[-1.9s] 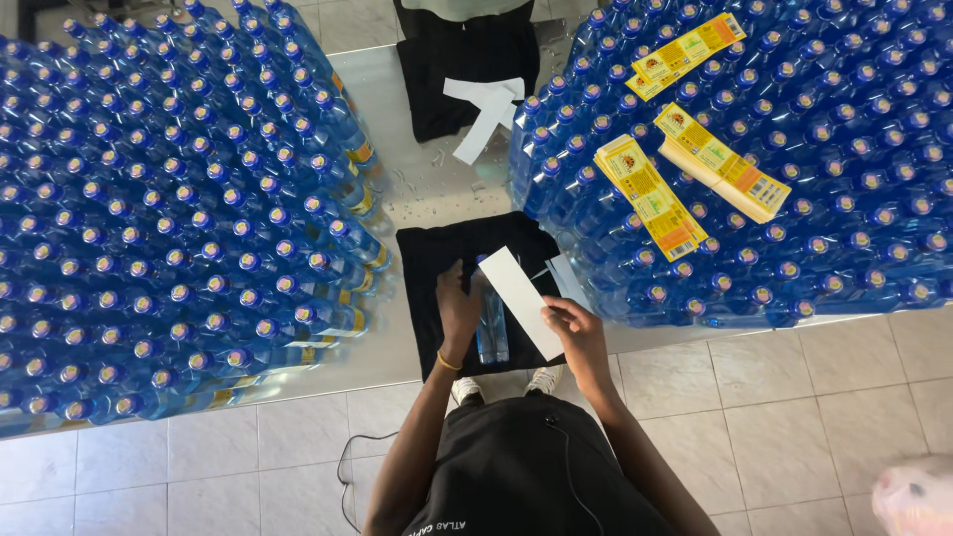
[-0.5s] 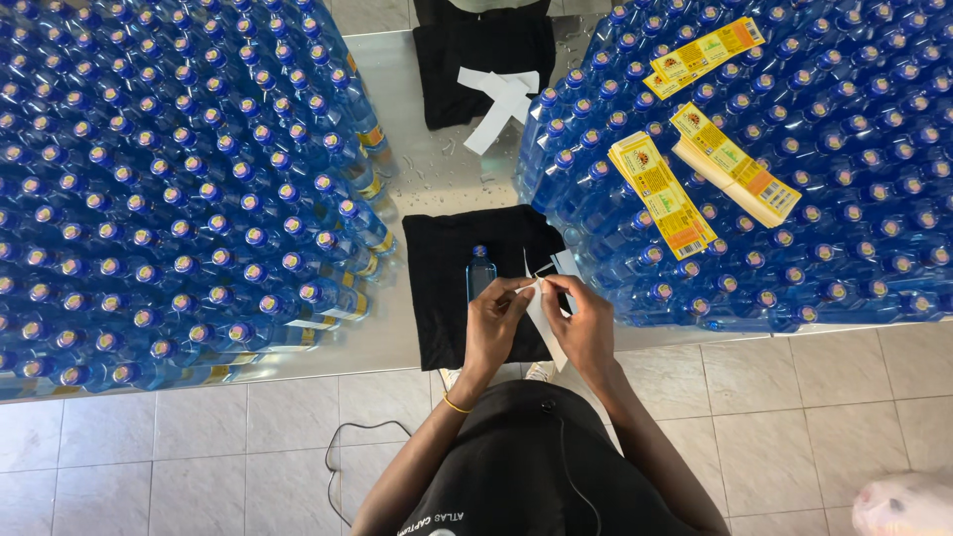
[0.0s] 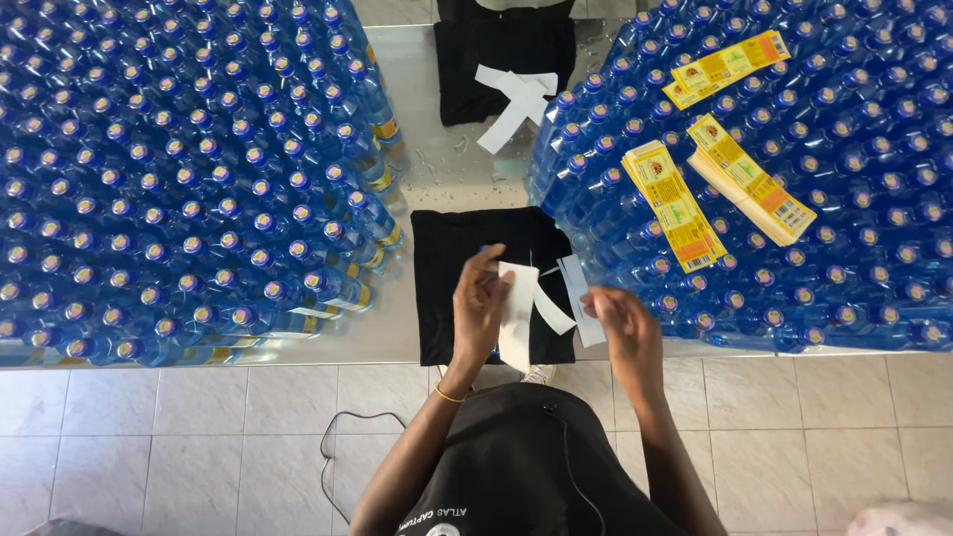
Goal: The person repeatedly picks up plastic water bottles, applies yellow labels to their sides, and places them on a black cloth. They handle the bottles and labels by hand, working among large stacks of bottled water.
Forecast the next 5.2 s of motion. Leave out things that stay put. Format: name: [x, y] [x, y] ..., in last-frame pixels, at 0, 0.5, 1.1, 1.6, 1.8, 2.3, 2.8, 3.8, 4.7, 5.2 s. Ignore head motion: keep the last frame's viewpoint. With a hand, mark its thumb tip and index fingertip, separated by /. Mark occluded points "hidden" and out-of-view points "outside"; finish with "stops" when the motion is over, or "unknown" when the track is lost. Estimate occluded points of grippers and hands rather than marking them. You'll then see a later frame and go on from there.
blue plastic water bottle: [487, 298] [487, 298] [487, 298] [487, 298] [487, 298] [487, 298] [487, 298] [487, 298] [477, 293] [509, 310]
yellow bottle label: [515, 314] [542, 300] [563, 307] [671, 348] [644, 323] [505, 290] [483, 321] [487, 335] [495, 336] [540, 364]
white label backing strip: hidden hidden hidden [559, 282] [586, 305] stops
left hand: [505, 285]/[497, 257] [499, 313]/[506, 306] [543, 305]/[552, 305] [549, 257]/[552, 258] [556, 263]/[547, 243] [491, 305]/[488, 293] [470, 328]/[469, 328] [478, 339]/[470, 351] [412, 339]/[436, 308] [508, 299]/[508, 262]
right hand: [594, 310]/[584, 303] [574, 303]/[573, 295] [561, 313]/[552, 305] [719, 379]/[721, 362] [666, 346]/[663, 336] [493, 313]/[492, 288] [508, 337]/[512, 336] [508, 346]/[516, 344] [517, 357]/[526, 332] [553, 308]/[565, 275]

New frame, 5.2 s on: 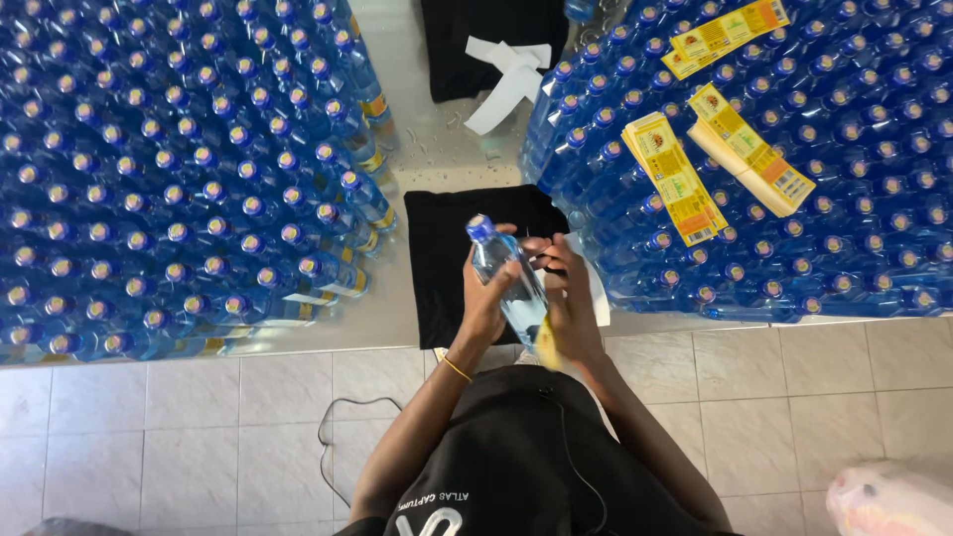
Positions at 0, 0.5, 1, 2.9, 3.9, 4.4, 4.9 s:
blue plastic water bottle: [512, 286] [496, 262] [532, 273] hidden hidden hidden hidden
yellow bottle label: [545, 339] [521, 300] [536, 318] hidden hidden hidden hidden
blue plastic water bottle: hidden hidden hidden hidden [612, 280] [485, 292] [496, 287]
yellow bottle label: hidden hidden hidden [679, 168] [736, 165] [553, 269] [525, 277]
left hand: [512, 274]/[510, 237] [498, 230]/[476, 218] [490, 312]/[506, 257] [600, 283]/[617, 258] [615, 305]/[597, 269] [495, 257]/[472, 249] [497, 249]/[494, 236]
right hand: [556, 283]/[567, 250] [517, 332]/[529, 281] [564, 288]/[515, 299] [636, 199]/[651, 177] [744, 209]/[749, 204] [571, 289]/[570, 271] [549, 288]/[546, 274]

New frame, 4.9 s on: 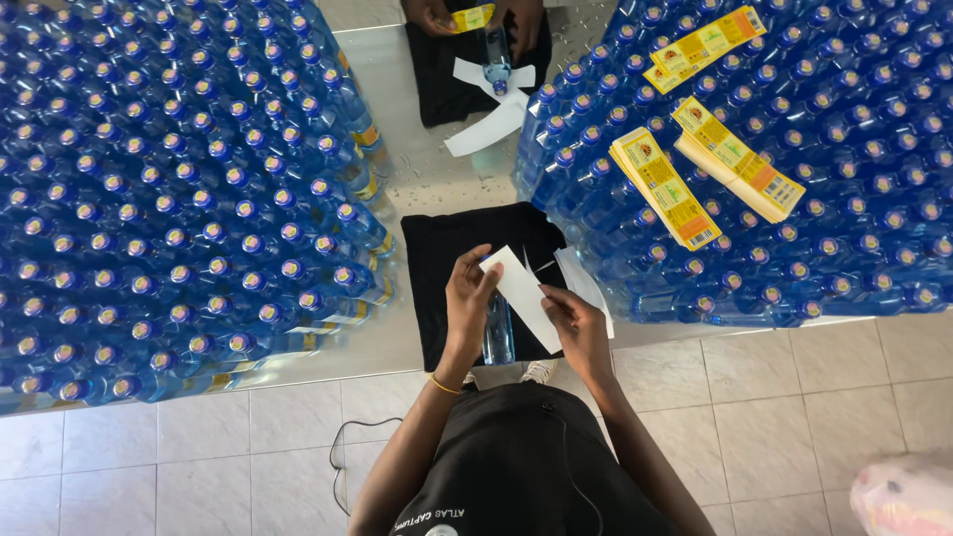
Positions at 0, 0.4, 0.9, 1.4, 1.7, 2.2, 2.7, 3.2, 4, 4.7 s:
yellow bottle label: [523, 298] [530, 292] [527, 292] [539, 308] [553, 306] [530, 304] [564, 278] [589, 296] [641, 291] [485, 303]
left hand: [492, 272]/[490, 258] [492, 282]/[491, 273] [509, 293]/[514, 289] [522, 297]/[525, 291] [533, 297]/[535, 291] [527, 289]/[522, 255] [550, 311]/[549, 287] [560, 293]/[570, 293] [567, 287]/[571, 269] [469, 316]/[471, 315]
right hand: [547, 308]/[543, 294] [576, 289]/[573, 277] [513, 303]/[523, 276] [534, 299]/[531, 287] [563, 291]/[556, 289] [581, 298]/[575, 283] [579, 294]/[574, 287] [579, 306]/[575, 302] [641, 316]/[638, 310] [524, 340]/[522, 332]

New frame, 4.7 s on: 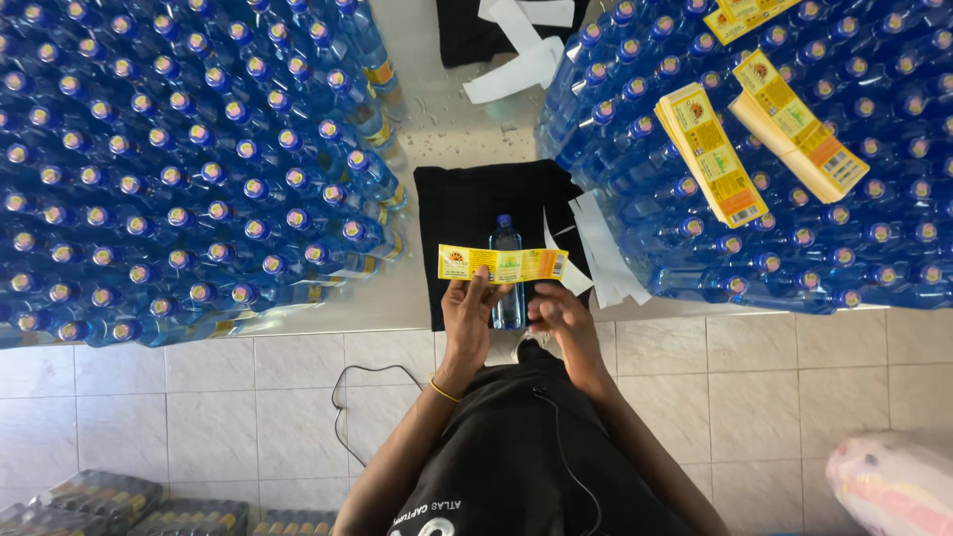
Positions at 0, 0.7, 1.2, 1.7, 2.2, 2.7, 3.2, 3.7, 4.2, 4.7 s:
blue plastic water bottle: [506, 274] [506, 274] [506, 274] [506, 274] [507, 283] [507, 277] [512, 266] [537, 264] [524, 261] [512, 245]
yellow bottle label: [503, 265] [510, 303] [509, 304] [509, 306] [530, 318] [531, 319] [536, 303] [545, 307] [529, 319] [504, 294]
left hand: [485, 278]/[486, 276] [501, 309]/[492, 319] [502, 310]/[493, 324] [506, 307]/[496, 320] [484, 299]/[480, 273] [496, 264]/[514, 230] [516, 244]/[516, 228] [505, 299]/[513, 234] [534, 318]/[514, 256] [505, 342]/[473, 276]
right hand: [542, 308]/[539, 298] [534, 309]/[540, 305] [534, 311]/[540, 306] [511, 322]/[538, 306] [535, 344]/[549, 315] [542, 322]/[551, 270] [529, 333]/[529, 277] [577, 291]/[532, 284] [553, 293]/[520, 270] [513, 292]/[511, 253]

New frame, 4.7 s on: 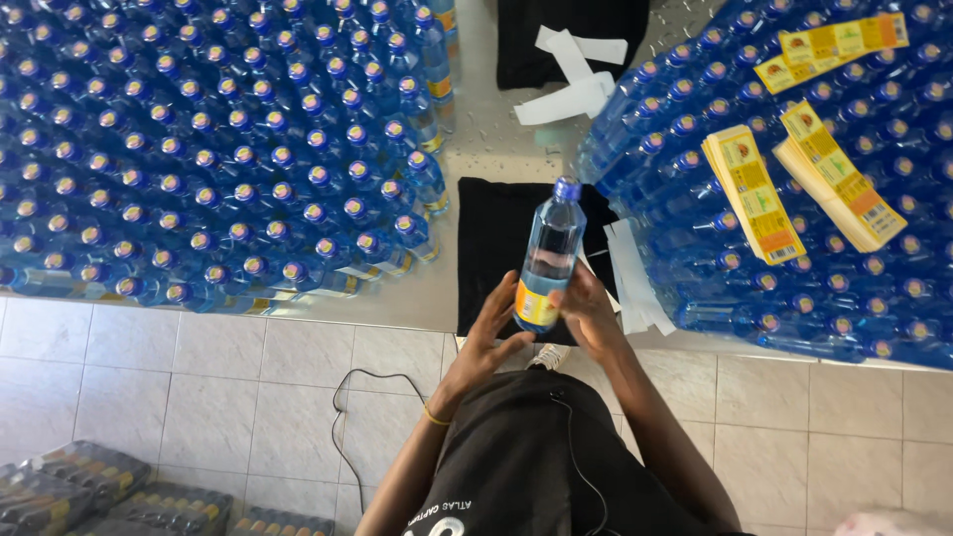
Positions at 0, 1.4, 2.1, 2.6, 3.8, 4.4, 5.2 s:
blue plastic water bottle: [549, 258] [352, 290] stops
blue plastic water bottle: hidden hidden hidden [682, 271] [537, 273] stops
yellow bottle label: hidden [740, 178] [747, 182] [821, 200] [587, 278] [603, 283] [584, 267]
left hand: [535, 349]/[510, 282] [478, 301]/[461, 291] [711, 290]/[696, 252] [685, 293]/[667, 249] [561, 248]/[560, 242] [588, 272]/[592, 269] [558, 261]/[558, 247]
right hand: [548, 301]/[547, 266] [732, 221]/[753, 211] [753, 225]/[764, 227] [821, 235]/[833, 241] [604, 303]/[616, 283] [590, 290]/[605, 263] [632, 335]/[628, 334]

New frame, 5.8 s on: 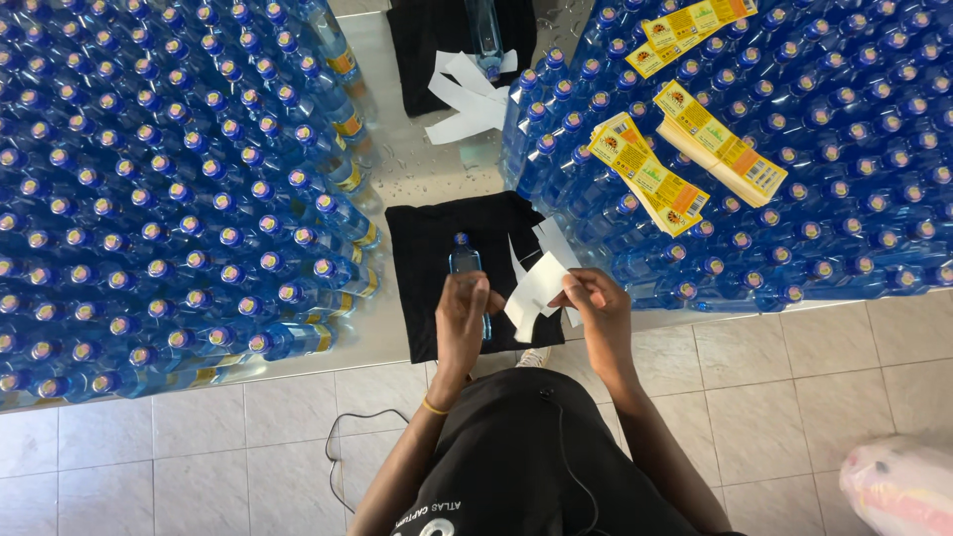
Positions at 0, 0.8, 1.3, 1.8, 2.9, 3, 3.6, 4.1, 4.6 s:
yellow bottle label: [536, 292] [570, 292] [640, 306] [577, 292] [470, 313] [470, 315] stops
left hand: [486, 293]/[487, 281] [548, 288]/[563, 284] [523, 232]/[528, 231] [550, 327]/[555, 294] [459, 324]/[456, 332] [459, 327]/[456, 334] stops
right hand: [569, 289]/[563, 286] [564, 300]/[559, 294] [693, 342]/[692, 334] [588, 305]/[590, 297] [489, 322]/[497, 326] [488, 324]/[496, 325] [491, 330]/[497, 329] [489, 329]/[496, 329] [482, 332]/[493, 327]

